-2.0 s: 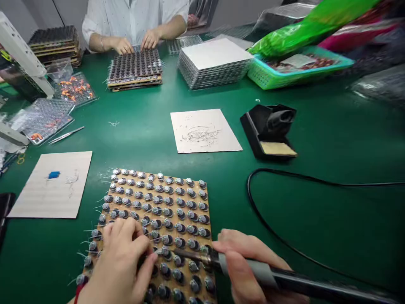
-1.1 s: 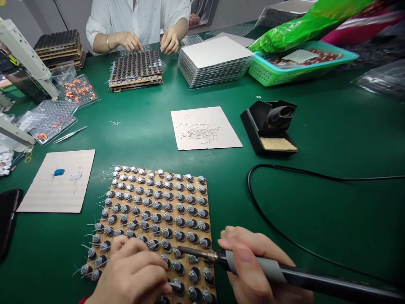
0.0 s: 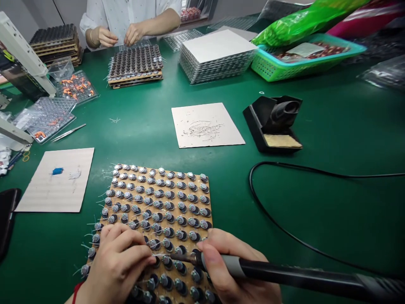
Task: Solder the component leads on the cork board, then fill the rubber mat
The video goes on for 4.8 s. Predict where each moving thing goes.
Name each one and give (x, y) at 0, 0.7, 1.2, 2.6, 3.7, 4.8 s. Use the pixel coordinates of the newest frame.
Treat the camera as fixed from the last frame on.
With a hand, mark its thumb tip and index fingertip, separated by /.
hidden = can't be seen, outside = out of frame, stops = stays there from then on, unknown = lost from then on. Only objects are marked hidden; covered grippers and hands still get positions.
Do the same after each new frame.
black soldering iron with grey grip: (269, 272) (261, 271) (262, 270) (267, 295) (260, 294) (292, 298)
small bunch of thin white wire leads: (155, 255) (155, 255) (155, 256) (154, 281) (154, 281) outside
left hand: (151, 249)/(153, 258) (151, 249)/(153, 257) (150, 249)/(153, 258) (150, 276)/(150, 282) (151, 274)/(151, 280) outside
right hand: (203, 245)/(205, 263) (199, 246)/(200, 263) (202, 246)/(203, 265) (200, 264)/(204, 287) (195, 265)/(198, 288) (213, 270)/(217, 298)

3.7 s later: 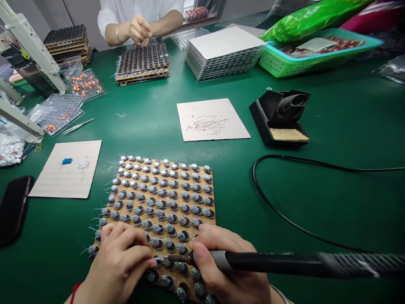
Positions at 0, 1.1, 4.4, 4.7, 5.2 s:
black soldering iron with grey grip: (256, 263) (287, 265) (304, 294) (285, 287) (283, 284)
small bunch of thin white wire leads: (156, 258) outside (145, 274) (150, 261) (153, 266)
left hand: (154, 252)/(153, 259) (159, 297)/(157, 301) (141, 273)/(142, 280) (142, 259)/(145, 264) (141, 265)/(144, 273)
right hand: (195, 241)/(197, 259) (212, 244)/(215, 268) (258, 270)/(229, 222) (221, 261)/(202, 236) (220, 256)/(210, 265)

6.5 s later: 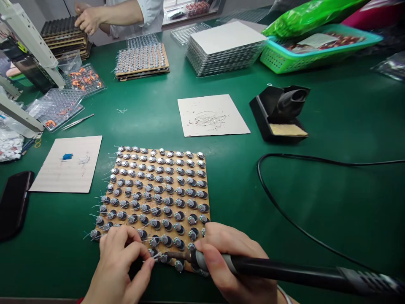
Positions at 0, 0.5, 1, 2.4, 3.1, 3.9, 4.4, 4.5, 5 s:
black soldering iron with grey grip: (261, 268) (280, 277) (321, 268) (295, 285) (308, 247) (279, 254) (278, 255) (278, 254) (287, 259)
small bunch of thin white wire leads: (155, 256) (156, 257) (169, 271) (169, 267) (167, 243) (168, 240) stops
left hand: (143, 254)/(146, 263) (142, 252)/(146, 264) (151, 265)/(155, 275) (154, 261)/(160, 271) (154, 241)/(156, 250) (156, 237)/(159, 245) stops
right hand: (204, 242)/(207, 265) (225, 253)/(212, 255) (257, 254)/(236, 247) (224, 256)/(223, 267) (221, 223)/(230, 236) (215, 224)/(224, 243) (214, 226)/(222, 242) (214, 225)/(222, 243) (220, 227)/(226, 242)

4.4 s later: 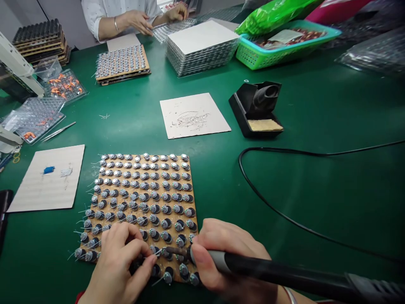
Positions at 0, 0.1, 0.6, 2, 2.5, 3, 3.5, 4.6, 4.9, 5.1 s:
black soldering iron with grey grip: (254, 268) (254, 267) (263, 272) (251, 249) (251, 249) (250, 249) (249, 249) (251, 221) stops
small bunch of thin white wire leads: (157, 253) (157, 253) (157, 253) (156, 236) (156, 236) (156, 236) (156, 236) (155, 224) stops
left hand: (144, 250)/(148, 259) (144, 250)/(149, 258) (145, 249)/(148, 259) (143, 233)/(146, 239) (144, 232)/(146, 241) (144, 232)/(146, 239) (145, 232)/(145, 240) (147, 220)/(147, 227) stops
right hand: (194, 239)/(202, 258) (194, 238)/(201, 258) (200, 240)/(206, 257) (198, 223)/(198, 237) (197, 224)/(197, 237) (197, 224)/(197, 237) (197, 224)/(198, 238) (194, 207)/(198, 217) stops

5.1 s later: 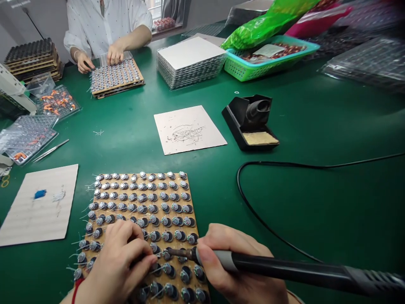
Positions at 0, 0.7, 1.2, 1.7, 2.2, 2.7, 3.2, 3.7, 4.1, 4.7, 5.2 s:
black soldering iron with grey grip: (261, 266) (271, 242) (266, 244) (261, 245) (263, 244) (260, 244) (257, 244) (257, 244) (278, 240) (266, 218) (255, 218)
small bunch of thin white wire leads: (158, 255) (156, 237) (153, 238) (158, 237) (156, 234) (157, 234) (156, 235) (157, 235) (156, 235) (157, 225) (158, 221)
left hand: (148, 250)/(149, 259) (144, 232)/(146, 241) (142, 234)/(147, 242) (146, 234)/(149, 243) (147, 233)/(150, 237) (148, 240)/(154, 237) (147, 239)/(154, 237) (147, 239)/(154, 236) (146, 235)/(152, 236) (148, 225)/(152, 232) (149, 220)/(151, 227)
right hand: (198, 244)/(204, 257) (201, 221)/(209, 230) (201, 224)/(207, 234) (198, 222)/(207, 237) (200, 222)/(208, 239) (198, 223)/(206, 239) (197, 222)/(205, 240) (196, 223)/(205, 239) (212, 219)/(218, 233) (202, 205)/(207, 217) (196, 205)/(202, 215)

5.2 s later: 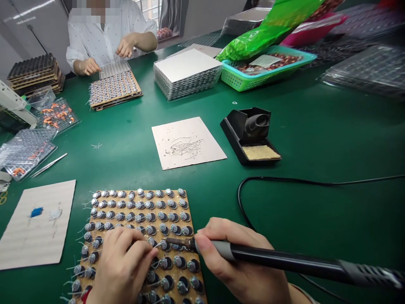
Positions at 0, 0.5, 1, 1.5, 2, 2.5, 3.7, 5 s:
black soldering iron with grey grip: (259, 257) (249, 281) outside (305, 293) (301, 285) (312, 287) (243, 240) (262, 198)
small bunch of thin white wire leads: (158, 246) (163, 266) (182, 272) (181, 258) (180, 254) (157, 245) (155, 246) (150, 245)
left hand: (147, 245)/(149, 252) (160, 263)/(156, 270) (186, 278)/(180, 280) (186, 269)/(182, 264) (179, 262)/(178, 259) (153, 248)/(151, 254) (145, 247)/(148, 255) (141, 242)/(143, 253)
right hand: (196, 235)/(203, 246) (188, 274)/(183, 236) (193, 274)/(203, 260) (201, 271)/(212, 230) (201, 264)/(213, 225) (227, 247)/(212, 227) (189, 228)/(193, 242) (197, 193)/(199, 201)

